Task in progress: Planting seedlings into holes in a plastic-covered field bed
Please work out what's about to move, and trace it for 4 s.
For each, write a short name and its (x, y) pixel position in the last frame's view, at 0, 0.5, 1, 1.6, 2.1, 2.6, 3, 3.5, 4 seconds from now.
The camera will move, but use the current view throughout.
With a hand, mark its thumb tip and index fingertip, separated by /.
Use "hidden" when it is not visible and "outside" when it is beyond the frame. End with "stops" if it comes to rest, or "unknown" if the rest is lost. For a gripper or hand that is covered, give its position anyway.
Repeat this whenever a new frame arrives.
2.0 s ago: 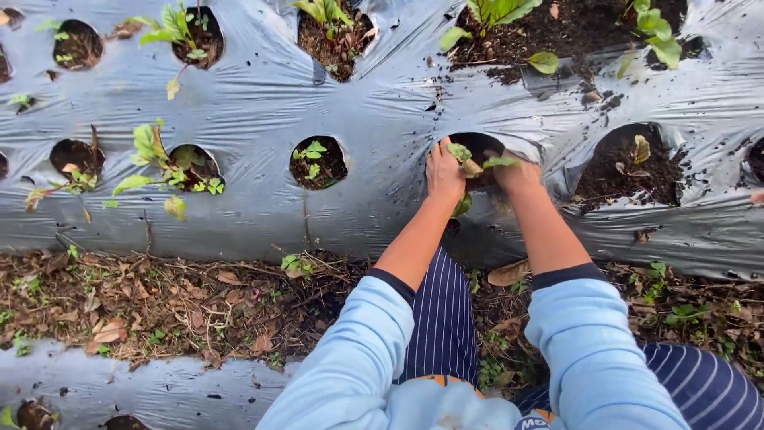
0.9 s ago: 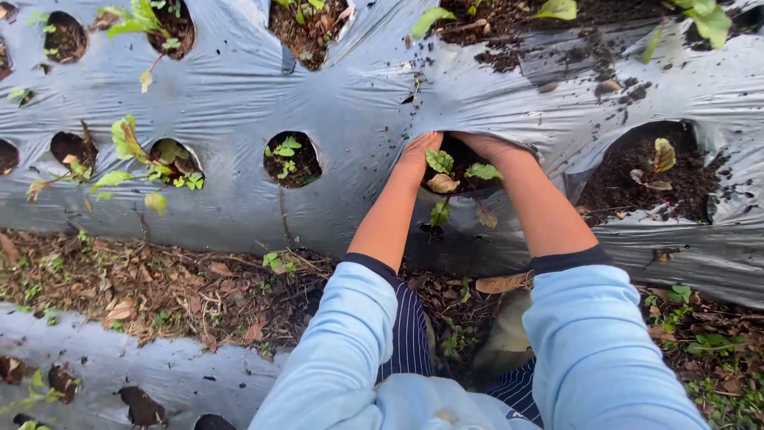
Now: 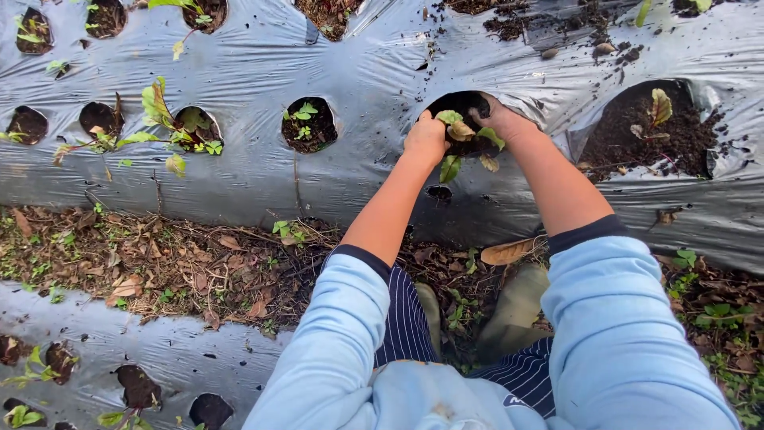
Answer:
small seedling with green and brown leaves: (464, 135) (475, 123) (467, 109) (465, 112) (438, 122) (453, 119) (461, 118) stops
left hand: (445, 143)/(440, 115) (464, 140)/(443, 119) (454, 136)/(440, 127) (434, 149)/(449, 118) (427, 151)/(422, 117) (435, 147)/(436, 125) (437, 153)/(431, 145) (437, 131)/(440, 123) (408, 137)/(423, 120)
right hand: (462, 111)/(468, 95) (500, 141)/(504, 109) (473, 154)/(488, 134) (482, 139)/(482, 135) (454, 117)/(438, 119) (485, 152)/(471, 134) (485, 155)/(481, 148) (503, 157)/(488, 150) (441, 111)/(447, 89)

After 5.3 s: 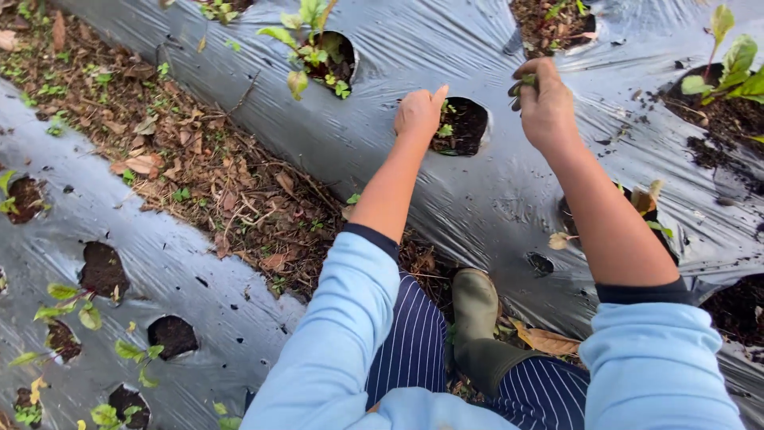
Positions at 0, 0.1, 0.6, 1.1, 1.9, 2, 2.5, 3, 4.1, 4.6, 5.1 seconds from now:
small green weed sprig: (445, 107) (444, 108) (441, 112) hidden hidden hidden hidden hidden hidden (392, 212) hidden
left hand: (445, 91)/(434, 115) (461, 97)/(439, 112) (441, 98)/(438, 99) (382, 148)/(384, 149) (424, 119)/(427, 117) (409, 127)/(412, 124) (428, 151)/(429, 151) (438, 147)/(439, 145) (355, 196)/(353, 198) (309, 171)/(303, 167) (525, 49)/(529, 28)
right hand: (529, 89)/(515, 82) (532, 102)/(508, 103) (491, 111)/(488, 110) (452, 121)/(451, 115) (460, 128)/(458, 122) (449, 131)/(448, 123) (464, 111)/(459, 104) (491, 113)/(488, 111) (386, 212)/(382, 206) (535, 48)/(559, 14) (549, 39)/(570, 15)

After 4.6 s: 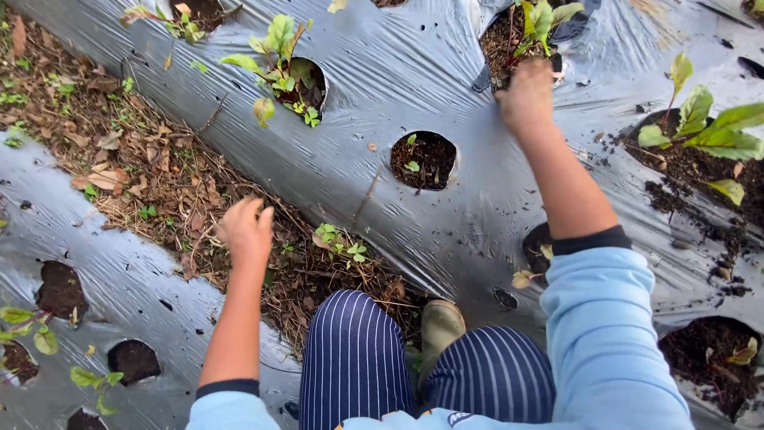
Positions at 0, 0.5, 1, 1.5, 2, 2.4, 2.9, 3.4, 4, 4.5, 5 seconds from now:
seedling with broad green leaves: (537, 26) (537, 26) (537, 26) (537, 26) (535, 40) (522, 77) (532, 48) (492, 25) (500, 17) (500, 14) (502, 53)
left hand: (271, 210)/(265, 205) (488, 97)/(492, 77) (465, 64)/(467, 60) (416, 90)/(428, 86) (510, 74)/(508, 58) (504, 72)/(501, 65) (489, 74)/(487, 69) (481, 69)/(485, 61) (459, 43)/(469, 40) (486, 51)/(480, 52) (491, 65)/(515, 48)
right hand: (498, 98)/(521, 65) (512, 87)/(532, 65) (513, 76)/(532, 60) (512, 76)/(528, 64) (525, 78)/(541, 62) (524, 91)/(542, 79) (572, 74)/(583, 63) (535, 47)/(542, 40) outside (531, 39)/(540, 32) (519, 35)/(522, 22)

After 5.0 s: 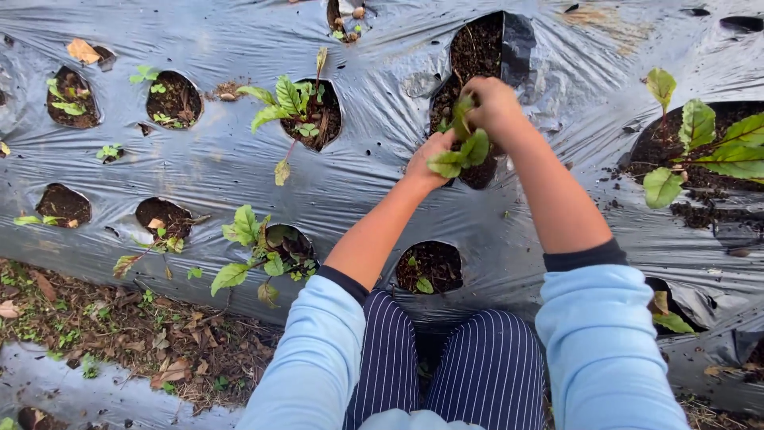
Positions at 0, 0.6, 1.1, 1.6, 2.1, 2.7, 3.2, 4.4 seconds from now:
seedling with broad green leaves: (461, 143) (472, 160) (472, 160) (481, 141) (475, 112) (468, 118) (469, 110) (483, 113)
left hand: (456, 156)/(471, 128) (440, 139)/(445, 124) (467, 95)/(468, 86) (455, 147)/(462, 123) (452, 130)/(455, 123) (461, 119)/(465, 120) (460, 154)/(455, 147) (468, 142)/(464, 136)
right hand: (468, 108)/(465, 94) (457, 121)/(453, 95) (479, 78)/(482, 64) (499, 138)/(498, 133) (502, 125)/(503, 120) (489, 105)/(493, 102) (472, 169)/(486, 141) (492, 150)/(501, 129)

